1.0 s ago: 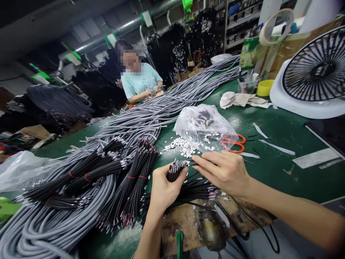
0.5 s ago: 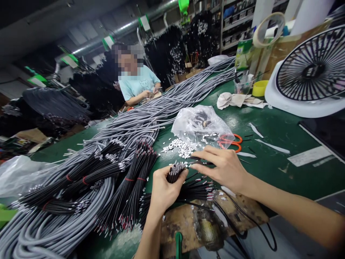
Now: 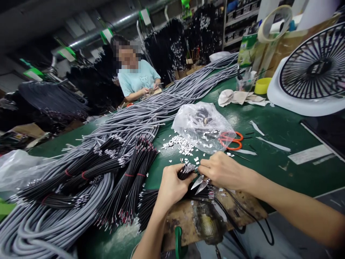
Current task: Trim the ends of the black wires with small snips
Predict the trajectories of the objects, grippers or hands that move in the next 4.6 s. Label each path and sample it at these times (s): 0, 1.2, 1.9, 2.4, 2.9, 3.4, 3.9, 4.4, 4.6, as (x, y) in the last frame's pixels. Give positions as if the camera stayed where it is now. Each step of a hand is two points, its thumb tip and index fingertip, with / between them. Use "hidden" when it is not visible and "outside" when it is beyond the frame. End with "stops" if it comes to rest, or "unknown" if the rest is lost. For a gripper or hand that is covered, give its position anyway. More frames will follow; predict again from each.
bundle of black wires: (185, 172) (176, 169) (179, 168) (177, 164) (174, 160) (172, 163) (171, 166) stops
small dark snips: (202, 183) (206, 154) (199, 167) (198, 160) (204, 161) (204, 161) (196, 156) stops
left hand: (195, 174)/(186, 182) (194, 171)/(191, 176) (195, 169)/(190, 170) (188, 162)/(186, 171) (183, 157)/(184, 166) (186, 161)/(181, 173) (185, 161)/(182, 164) stops
right hand: (204, 168)/(207, 174) (197, 160)/(191, 163) (196, 166)/(193, 167) (192, 158)/(189, 159) (198, 168)/(195, 171) (197, 158)/(188, 152) (197, 159)/(193, 148) stops

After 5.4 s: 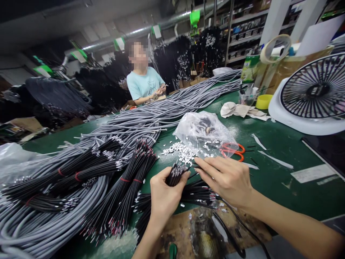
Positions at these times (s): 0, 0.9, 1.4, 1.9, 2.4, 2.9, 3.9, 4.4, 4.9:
small dark snips: (197, 168) (206, 173) (214, 168) (206, 168) (209, 171) (198, 167) (195, 168) (195, 169) (202, 174)
left hand: (189, 173)/(185, 174) (195, 177)/(191, 190) (187, 170)/(184, 174) (188, 172)/(182, 181) (186, 171)/(180, 180) (186, 172)/(181, 180) (187, 172)/(181, 182) (188, 172)/(182, 182) (192, 177)/(188, 187)
right hand: (201, 169)/(196, 160) (205, 172)/(196, 172) (203, 168)/(203, 173) (199, 167)/(192, 164) (197, 170)/(189, 168) (198, 168)/(194, 160) (199, 171)/(194, 164) (198, 169)/(194, 165) (205, 175)/(196, 174)

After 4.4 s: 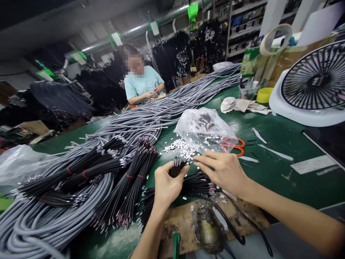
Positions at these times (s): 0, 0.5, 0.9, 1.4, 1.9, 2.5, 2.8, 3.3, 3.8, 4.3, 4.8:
small dark snips: (195, 163) (202, 168) (207, 161) (206, 157) (205, 158) (206, 159) (205, 165) (197, 162) (196, 163) stops
left hand: (188, 167)/(182, 176) (192, 171)/(188, 181) (193, 170)/(190, 171) (190, 165)/(187, 173) (195, 170)/(192, 171) (193, 167)/(189, 175) (188, 165)/(183, 172) (187, 166)/(179, 177) (186, 167)/(180, 176) stops
right hand: (197, 163)/(194, 159) (204, 169)/(195, 168) (198, 166)/(199, 169) (196, 162)/(193, 162) (199, 164)/(197, 167) (197, 159)/(194, 162) (197, 163)/(190, 162) (198, 164)/(193, 156) (199, 163)/(194, 156) (199, 164)/(194, 156) (198, 167)/(194, 159)

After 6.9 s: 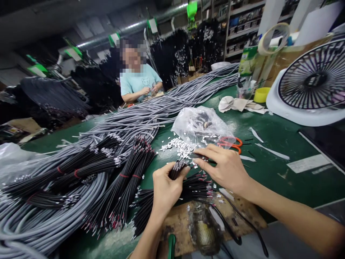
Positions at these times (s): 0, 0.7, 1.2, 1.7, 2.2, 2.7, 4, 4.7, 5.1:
bundle of black wires: (176, 170) (175, 173) (173, 170) (174, 166) (169, 168) (172, 169) (172, 172) (172, 171) (177, 173)
small dark snips: (202, 158) (205, 164) (203, 165) (201, 165) (206, 165) (203, 164) (192, 162) (204, 160) (198, 167)
left hand: (188, 167)/(184, 176) (190, 168)/(188, 181) (188, 168)/(184, 173) (184, 168)/(184, 169) (183, 165)/(180, 163) (183, 165)/(179, 173) (183, 167)/(177, 177) (186, 166)/(185, 175) (192, 172)/(188, 179)
right hand: (196, 160)/(194, 156) (197, 163)/(189, 166) (197, 167)/(196, 170) (200, 167)/(190, 161) (205, 165)/(190, 153) (194, 166)/(187, 154) (196, 164)/(190, 156) (194, 161)/(190, 155) (202, 167)/(193, 167)

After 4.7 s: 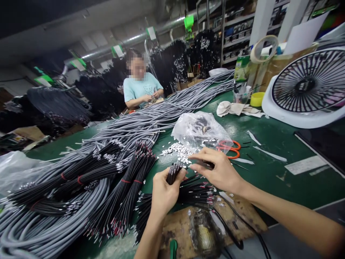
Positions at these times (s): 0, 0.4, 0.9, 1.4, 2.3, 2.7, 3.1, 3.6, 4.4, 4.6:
small dark snips: (203, 163) (198, 171) (204, 164) (202, 168) (194, 166) (194, 167) (191, 170) (202, 169) (203, 164) (200, 167)
left hand: (186, 170)/(186, 179) (191, 175)/(189, 183) (186, 169)/(184, 177) (186, 170)/(183, 177) (184, 171)/(180, 174) (184, 171)/(178, 179) (185, 172)/(181, 178) (189, 173)/(186, 185) (188, 171)/(185, 174) (190, 173)/(188, 179)
right hand: (194, 164)/(190, 158) (201, 171)/(193, 171) (196, 163)/(192, 163) (195, 167)/(188, 164) (193, 167)/(191, 158) (193, 168)/(191, 159) (193, 171)/(190, 166) (199, 168)/(190, 167) (193, 165)/(189, 166) (194, 167)/(189, 168)

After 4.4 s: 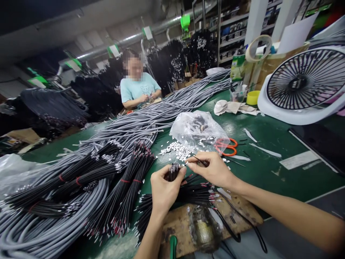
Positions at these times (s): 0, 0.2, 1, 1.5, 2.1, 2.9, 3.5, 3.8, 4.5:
bundle of black wires: (172, 173) (177, 172) (174, 172) (176, 167) (176, 169) (177, 173) (173, 173) (174, 174) (177, 176)
small dark snips: (201, 162) (198, 165) (205, 157) (197, 176) (205, 162) (206, 160) (202, 166) (203, 159) (202, 168)
left hand: (186, 168)/(184, 172) (189, 171)/(187, 177) (182, 173)/(182, 177) (181, 163)/(182, 171) (184, 167)/(184, 172) (183, 168)/(183, 175) (181, 167)/(180, 171) (181, 168)/(180, 173) (185, 169)/(185, 175)
right hand: (191, 162)/(187, 164) (192, 164)/(188, 166) (201, 158)/(193, 154) (202, 173)/(187, 170) (199, 164)/(192, 162) (193, 161)/(188, 160) (192, 168)/(186, 159) (194, 161)/(189, 153) (193, 172)/(185, 160)

